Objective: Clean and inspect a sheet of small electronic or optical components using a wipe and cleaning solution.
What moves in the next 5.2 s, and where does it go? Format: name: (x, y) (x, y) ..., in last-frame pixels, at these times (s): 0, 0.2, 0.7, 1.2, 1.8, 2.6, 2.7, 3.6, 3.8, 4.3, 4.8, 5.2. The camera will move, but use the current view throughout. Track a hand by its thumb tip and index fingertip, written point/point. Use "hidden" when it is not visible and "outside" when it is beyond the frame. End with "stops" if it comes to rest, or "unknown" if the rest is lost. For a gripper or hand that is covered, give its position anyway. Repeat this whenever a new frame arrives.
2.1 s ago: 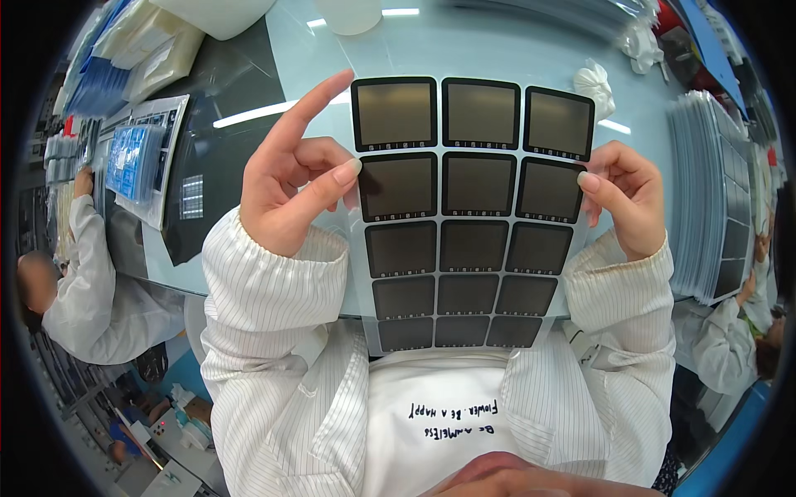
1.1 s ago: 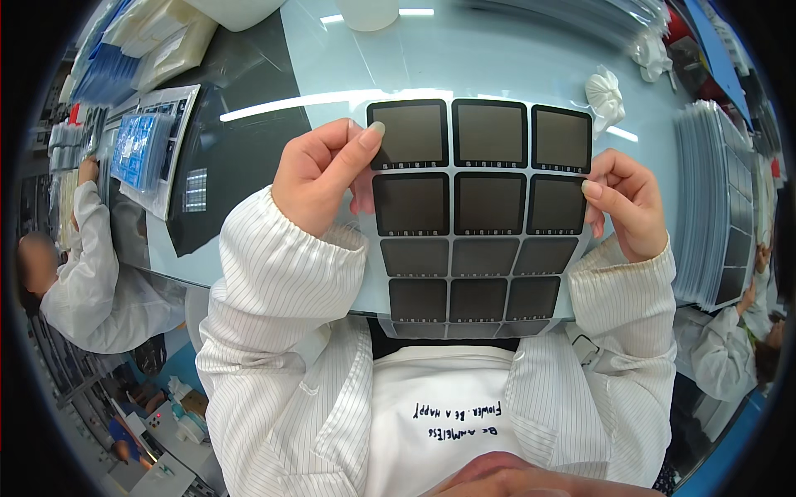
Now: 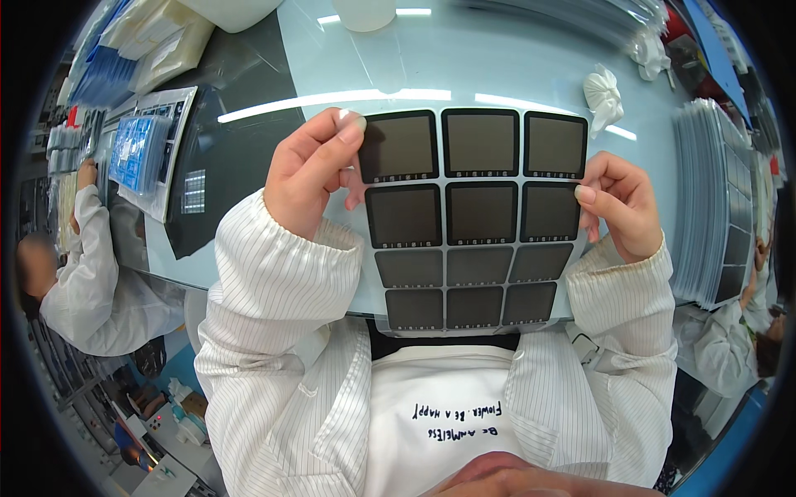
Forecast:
clear film sheet of black panels: (479, 265) (470, 269) (445, 279) (470, 268) (458, 274) (472, 238) (473, 237) (473, 230) (474, 231) (489, 213) (500, 196) (502, 199)
small black rectangular panel: (399, 145) (387, 155) (361, 143) (361, 148) (330, 139) (327, 119) (320, 129) (297, 134) (295, 140) (308, 131) (331, 158) (336, 161)
small black rectangular panel: (474, 307) (466, 310) (440, 315) (473, 306) (464, 313) (470, 285) (472, 281) (470, 271) (471, 271) (480, 254) (490, 236) (492, 244)
left hand: (351, 120)/(362, 141) (350, 114)/(374, 134) (338, 108)/(363, 131) (360, 119)/(388, 111) (364, 113)/(389, 90) (365, 103)/(370, 68) (357, 113)/(364, 75) (345, 123)/(333, 72) (343, 124)/(328, 72) (358, 129)/(358, 76) (377, 168)/(374, 105) (383, 167)/(371, 74)
right hand: (583, 189)/(590, 190) (578, 193)/(585, 196) (571, 210)/(580, 209) (584, 195)/(586, 196) (566, 197)/(568, 202) (585, 170)/(580, 164) (585, 176)/(582, 172) (583, 184)/(584, 185) (586, 182)/(586, 188) (609, 168)/(602, 169) (630, 159)/(621, 142) (629, 163)/(619, 142)

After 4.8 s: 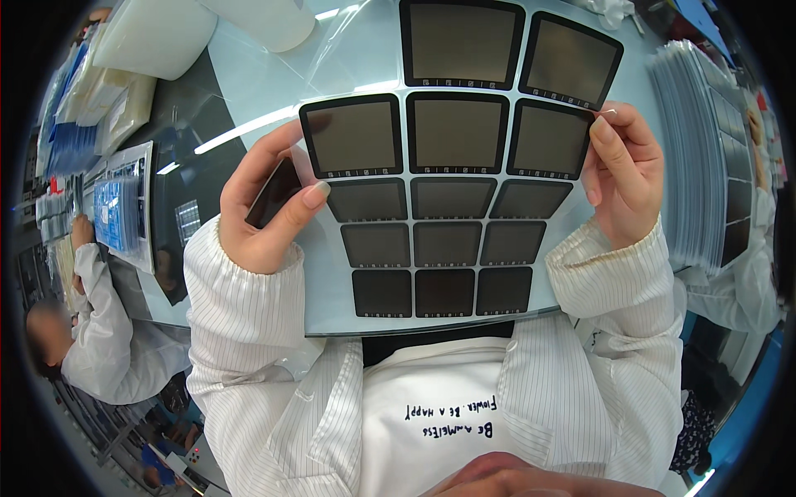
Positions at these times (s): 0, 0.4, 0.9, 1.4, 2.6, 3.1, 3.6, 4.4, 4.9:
clear film sheet of black panels: (451, 198) (453, 201) (452, 201) (454, 200) (489, 157) (484, 157) (476, 158) (461, 127) (437, 70)
small black rectangular panel: (274, 194) (275, 198) (276, 200) hidden (294, 214) (288, 217) (282, 218) (259, 202) (224, 209)
small black rectangular panel: (446, 244) (449, 253) (447, 253) (448, 253) (470, 223) (468, 225) (465, 225) (450, 203) (432, 165)
left hand: (321, 193)/(306, 128) (323, 192)/(292, 98) (321, 197)/(290, 96) unknown
right hand: (601, 125)/(588, 106) (600, 130)/(585, 107) (597, 127)/(580, 106) (594, 122)/(577, 102) (642, 115)/(631, 84) (639, 111)/(627, 76) (635, 115)/(624, 82) (627, 83)/(608, 54) outside

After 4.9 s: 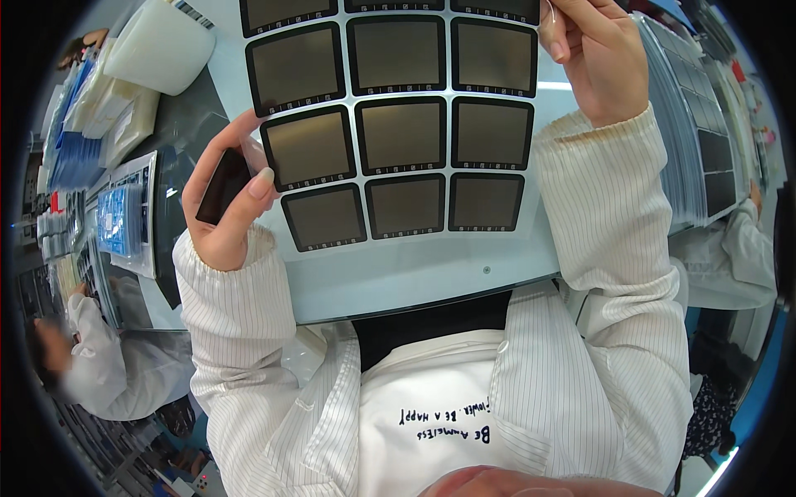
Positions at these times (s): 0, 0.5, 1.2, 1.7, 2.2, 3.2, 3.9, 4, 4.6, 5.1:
clear film sheet of black panels: (398, 56) (421, 60) (453, 28) (455, 30) (444, 52) (425, 104) (426, 113) (427, 112) (425, 122) (431, 137)
small black rectangular panel: (224, 188) (239, 191) (252, 201) (239, 201) (239, 198) (277, 205) (282, 212) (283, 211) (285, 228) (296, 242)
small black rectangular panel: (402, 134) (424, 142) (449, 108) (446, 102) (437, 108) (429, 164) (432, 175) (432, 177) (431, 186) (438, 202)
left hand: (265, 179)/(254, 112) (283, 184)/(276, 115) (295, 200)/(295, 119) (283, 201)/(281, 122) (280, 196)/(274, 126) (304, 188)/(299, 209) (314, 196)/(306, 228) (315, 194)/(306, 228) (319, 219)/(307, 243) (332, 241)/(314, 256)
right hand: outside outside outside outside outside (520, 27)/(515, 40) (525, 24)/(517, 38) (529, 27)/(519, 38) (525, 32)/(518, 38) (539, 38)/(525, 39)

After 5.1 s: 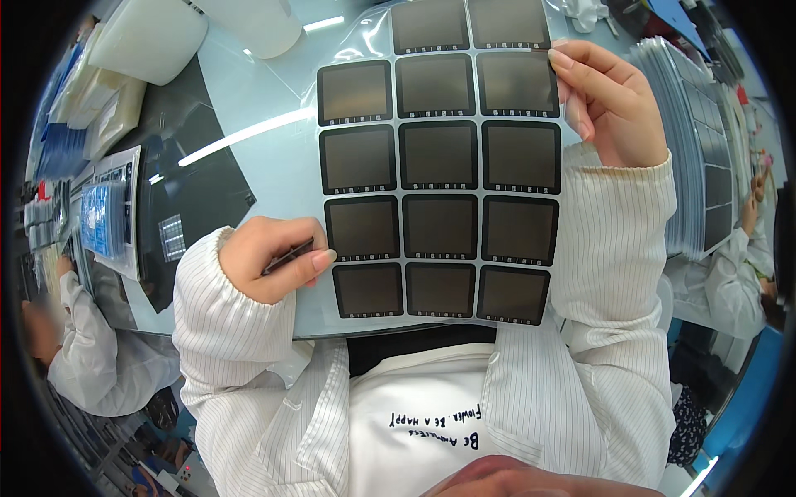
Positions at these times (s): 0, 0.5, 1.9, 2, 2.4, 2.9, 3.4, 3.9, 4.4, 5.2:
clear film sheet of black panels: (439, 155) (437, 155) (386, 180) (384, 180) (381, 183) (414, 163) (415, 206) (415, 227) (404, 218) (404, 218)
small black rectangular panel: (287, 256) (288, 261) (327, 235) (330, 235) (338, 238) (331, 239) (271, 233) (260, 215) (273, 210) (276, 210)
small black rectangular panel: (442, 226) (440, 226) (386, 240) (384, 240) (377, 250) (379, 234) (325, 228) (300, 206) (275, 190) (280, 196)
left hand: (326, 258)/(307, 270) (328, 261)/(307, 272) (384, 259)/(349, 233) (387, 259)/(351, 231) (384, 252)/(353, 232) (364, 240)/(344, 222) (312, 222)/(306, 236) (267, 188)/(287, 203) (278, 170)/(311, 144) (271, 163)/(316, 165)
right hand: (563, 58)/(546, 55) (562, 58)/(545, 55) (433, 243)/(409, 214) (424, 242)/(402, 212) (403, 230)/(393, 212) (484, 200)/(475, 156) (490, 199)/(512, 193) (495, 216)/(534, 220) (454, 232)/(494, 200) (520, 109)/(514, 85)

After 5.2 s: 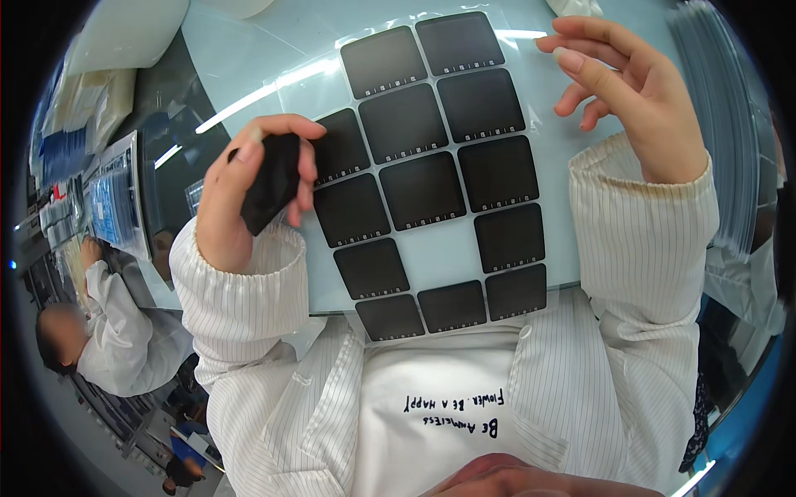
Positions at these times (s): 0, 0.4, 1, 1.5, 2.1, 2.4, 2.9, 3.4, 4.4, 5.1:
small black rectangular panel: (267, 189) (201, 151) (223, 358) hidden hidden hidden hidden hidden hidden hidden
small black rectangular panel: (270, 171) (202, 140) (227, 355) hidden hidden hidden hidden hidden hidden hidden
crumpled white wipe: (575, 6) (575, 6) (575, 6) (564, 1) (444, 78) (430, 47) (406, 141) (408, 137) (350, 201) (490, 12)
left hand: (252, 137)/(314, 130) (169, 106)/(226, 89) (209, 358)/(240, 339) (236, 256)/(247, 259) (275, 241)/(281, 232) (362, 315)/(361, 288) (257, 281)/(245, 260) (312, 342)/(296, 332) (278, 214)/(247, 158) (303, 131)/(295, 64)
right hand: (567, 60)/(556, 31) (562, 55)/(557, 21) (551, 14)/outside outside (486, 63)/(473, 22) (453, 44)/(450, 10) (419, 136)/(416, 97) (426, 130)/(418, 87) (383, 189)/(371, 154) (492, 29)/outside

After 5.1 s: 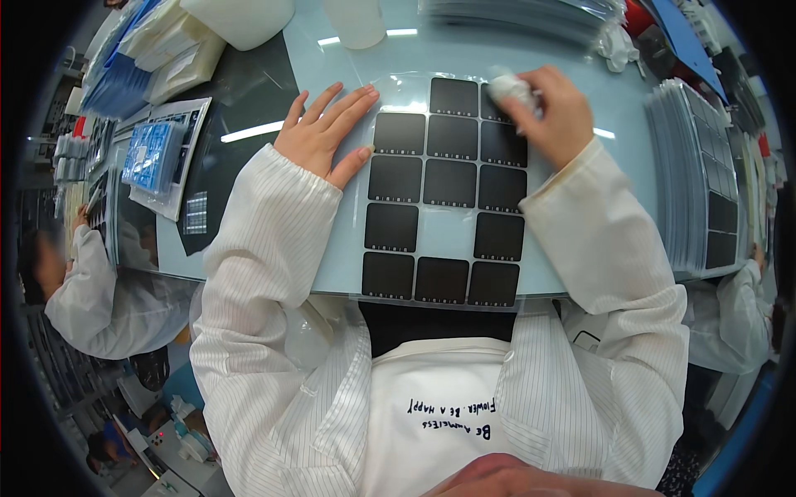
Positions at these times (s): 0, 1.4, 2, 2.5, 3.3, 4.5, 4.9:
crumpled white wipe: (512, 92) (523, 60) (520, 62) (516, 67) (512, 70) (485, 92) (499, 67)
translucent plastic squeeze bottle: (356, 20) (350, 2) (385, 43) (379, 43) (375, 44) (320, 14) (333, 14)
left hand: (365, 147)/(376, 97) (349, 58)/outside (350, 66)/(387, 18) (343, 55)/(382, 16) (333, 48)/(377, 16) (354, 35)/(309, 15) (363, 45)/(323, 33)
right hand: (509, 104)/(517, 80) (542, 53)/(519, 55) (540, 54)/(511, 56) (534, 59)/(507, 61) (528, 61)/(509, 66) (482, 106)/(486, 81) (489, 80)/(498, 60)

